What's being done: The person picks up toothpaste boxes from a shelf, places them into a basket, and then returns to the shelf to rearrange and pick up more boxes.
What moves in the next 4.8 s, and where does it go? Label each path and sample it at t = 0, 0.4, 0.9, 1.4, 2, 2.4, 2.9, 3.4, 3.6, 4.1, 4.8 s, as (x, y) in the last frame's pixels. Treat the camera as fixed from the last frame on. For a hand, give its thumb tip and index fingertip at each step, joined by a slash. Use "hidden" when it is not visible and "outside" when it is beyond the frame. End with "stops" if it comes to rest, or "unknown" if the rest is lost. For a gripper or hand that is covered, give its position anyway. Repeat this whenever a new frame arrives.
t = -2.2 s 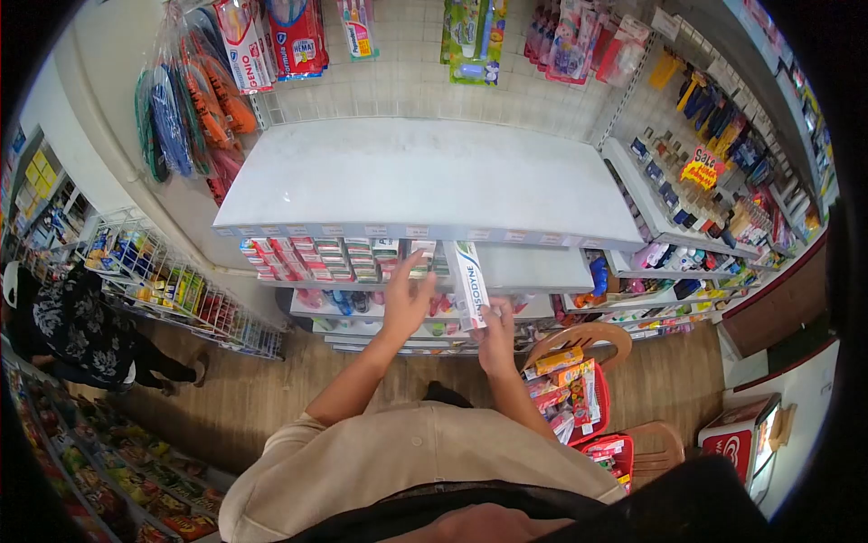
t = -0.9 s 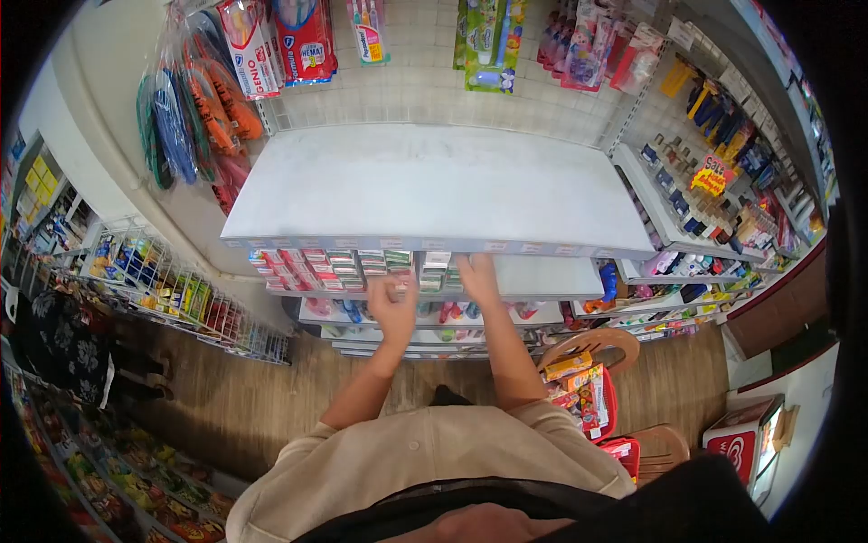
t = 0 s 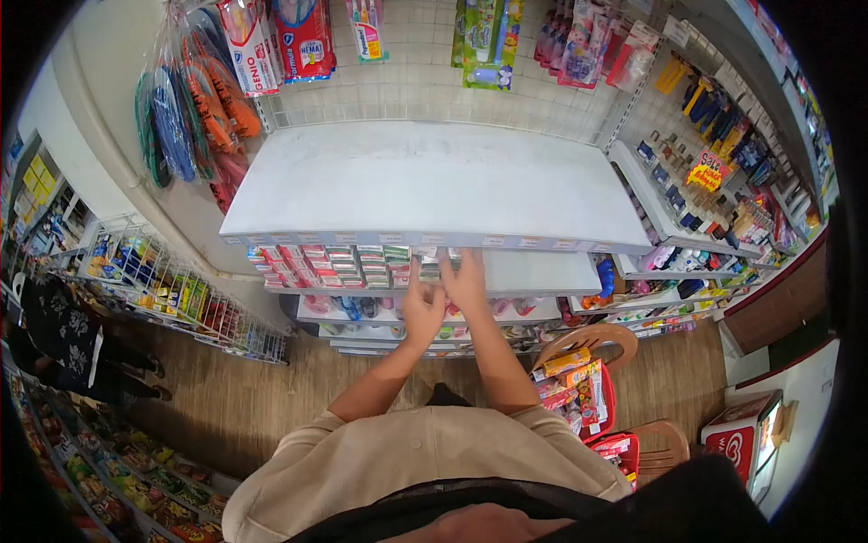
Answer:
white Sensodyne toothpaste box with blue swoosh: hidden hidden hidden hidden hidden hidden hidden (592, 386) (595, 376) (625, 392) (535, 424)
left hand: (439, 284)/(412, 257) (437, 285)/(413, 255) (442, 284)/(419, 255) (437, 283)/(416, 256) (442, 288)/(419, 259) (430, 304)/(409, 277) (425, 440)/(420, 429) (501, 435)/(497, 432) (511, 452)/(507, 456) (582, 410)/(574, 400) (548, 424)/(539, 415)
right hand: (444, 252)/(453, 239) (440, 253)/(450, 241) (442, 253)/(451, 246) (443, 250)/(449, 244) (445, 254)/(452, 246) (464, 280)/(486, 255) (565, 409)/(587, 406) (588, 393)/(596, 388) (591, 380)/(597, 378) (635, 380)/(638, 375) (593, 399)/(598, 394)

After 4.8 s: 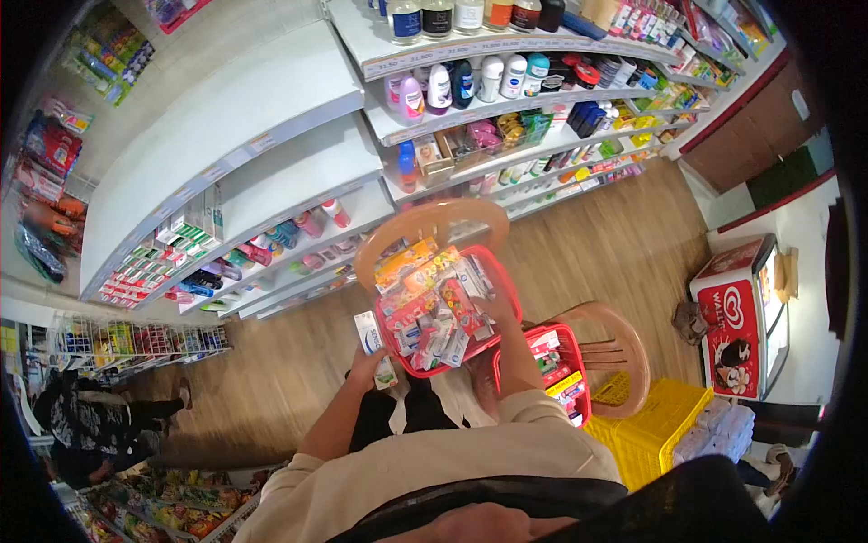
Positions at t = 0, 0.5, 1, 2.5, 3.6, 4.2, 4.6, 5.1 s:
white Sensodyne toothpaste box with blue swoosh: (374, 349) (353, 348) (296, 351) (195, 323) (200, 330) (200, 328) (200, 331) (197, 325)
white and green Sensodyne toothpaste box: (477, 278) (496, 276) (373, 313) (217, 228) (186, 229) (194, 226) stops
left hand: (389, 346)/(380, 336) (357, 339)/(357, 337) (285, 340)/(297, 337) (185, 328)/(190, 309) (191, 333)/(195, 315) (190, 331)/(196, 315) (190, 333)/(195, 318) (186, 326)/(191, 311)
right hand: (471, 295)/(489, 285) (505, 289)/(514, 279) (355, 280)/(341, 293) (173, 232)/(179, 210) (160, 245)/(164, 225) (152, 241)/(161, 229) (145, 242)/(151, 226) (147, 253)/(152, 232)

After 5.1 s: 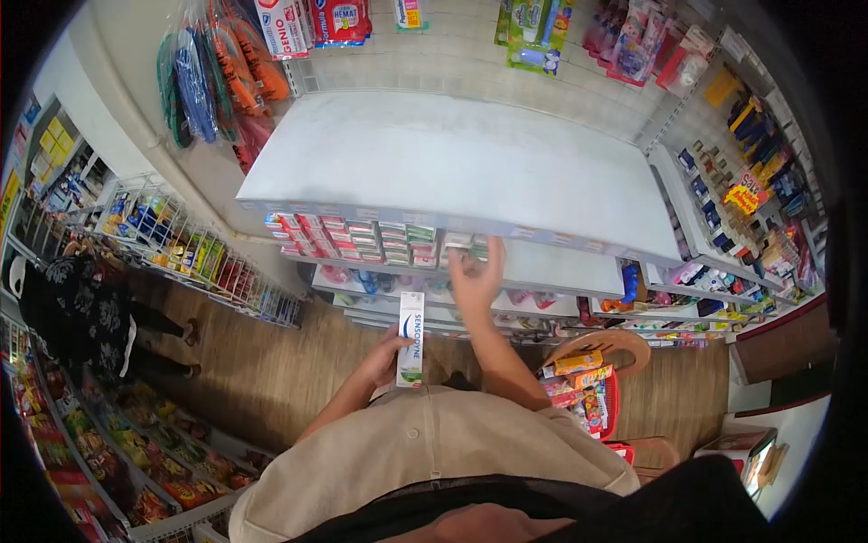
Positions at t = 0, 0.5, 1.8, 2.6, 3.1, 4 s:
white Sensodyne toothpaste box with blue swoosh: (410, 338) (475, 318) (458, 241) stops
left hand: (411, 338)/(415, 322) (444, 318)/(437, 299) (464, 244)/(445, 233) (463, 241)/(439, 224) (427, 239)/(407, 230) (433, 234)/(414, 224)
right hand: (454, 248)/(477, 233) (512, 316)/(515, 299) (496, 242)/(495, 234) (485, 241)/(490, 228) (475, 247)/(495, 225) (477, 244)/(491, 228)

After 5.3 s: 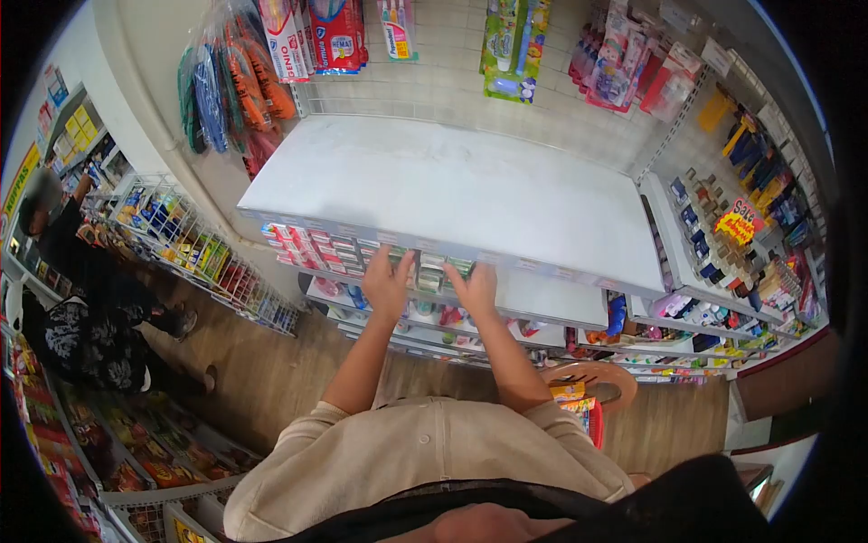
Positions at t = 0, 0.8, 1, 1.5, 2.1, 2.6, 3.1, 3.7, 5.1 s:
white and green Sensodyne toothpaste box: hidden hidden hidden (577, 432) (577, 432) (577, 432) (572, 435) (559, 447) (530, 466)
left hand: (410, 252)/(392, 247) (397, 422)/(391, 411) (386, 419)/(379, 419) (505, 504)/(501, 494) (452, 487)/(440, 480) (481, 498)/(476, 488) (570, 464)/(569, 459) (581, 447)/(577, 445) (547, 473)/(542, 465)
right hand: (445, 265)/(470, 248) (503, 433)/(516, 425) (523, 463)/(533, 459) (577, 524)/(575, 525) (597, 484)/(590, 489) (591, 485)/(598, 488) (578, 453)/(572, 451) (598, 454)/(594, 452) (578, 405)/(588, 404)

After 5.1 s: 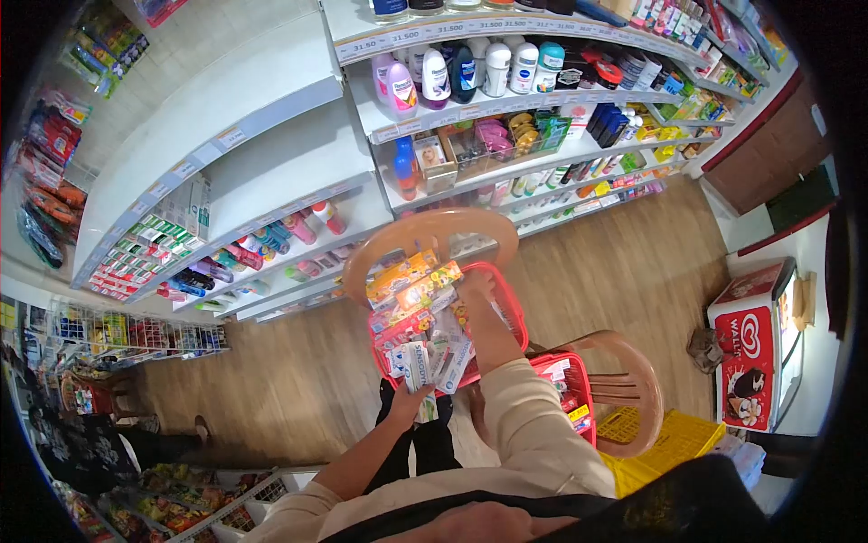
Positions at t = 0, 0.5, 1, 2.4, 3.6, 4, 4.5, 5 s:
white and green Sensodyne toothpaste box: (419, 377) (412, 370) (396, 371) (206, 353) (210, 288) (216, 245) (225, 217) (216, 215)
white Enzim toothpaste box: (483, 299) (479, 293) (521, 298) (215, 208) (188, 221) (188, 221) (188, 221) hidden
left hand: (431, 382)/(425, 373) (425, 376)/(419, 369) (384, 369)/(404, 374) (182, 353)/(174, 356) (186, 311)/(180, 313) (190, 273)/(193, 276) (199, 255)/(202, 245) (198, 246)/(208, 237)
right hand: (453, 278)/(474, 271) (455, 283)/(468, 271) (537, 292)/(554, 285) (221, 192)/(229, 177) (212, 244)/(221, 225) (201, 287)/(207, 252) (200, 248)/(201, 222) (190, 236)/(191, 213)

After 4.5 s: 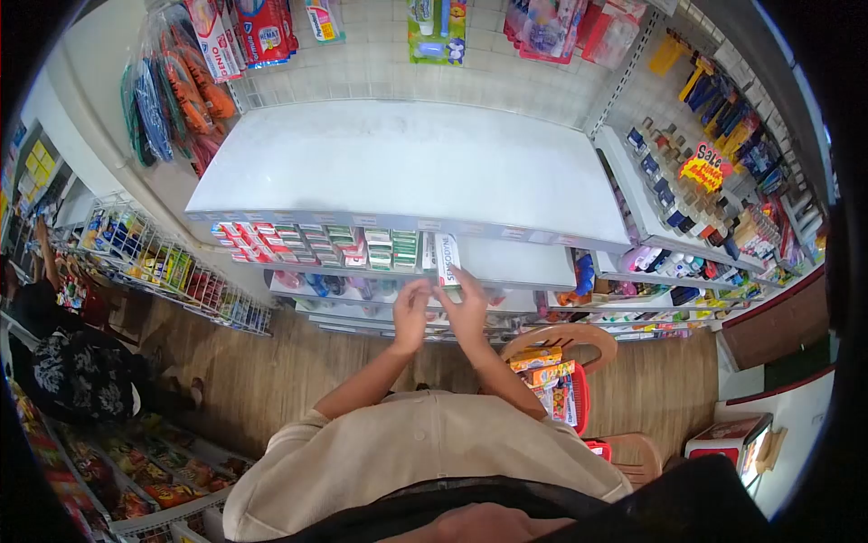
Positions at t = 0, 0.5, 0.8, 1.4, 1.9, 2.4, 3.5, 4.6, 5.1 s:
white and green Sensodyne toothpaste box: (448, 261) (434, 251) (432, 250) (430, 251) (431, 251) (428, 252) (431, 251) (453, 248) (453, 248)
white and grey toothpaste box: hidden hidden hidden hidden hidden hidden (527, 431) (573, 439) (601, 449)
left hand: (424, 288)/(427, 279) (413, 273)/(418, 267) (398, 291)/(401, 281) (332, 319)/(338, 316) (313, 322)/(318, 324) (314, 323)/(318, 325) (343, 346)/(347, 350) (533, 452)/(530, 442) (556, 458)/(555, 440)
right hand: (440, 286)/(454, 265) (425, 266)/(441, 248) (424, 266)/(441, 247) (420, 264)/(439, 243) (422, 266)/(441, 245) (422, 267)/(440, 245) (425, 271)/(448, 250) (534, 437)/(530, 447) (594, 448)/(592, 441)

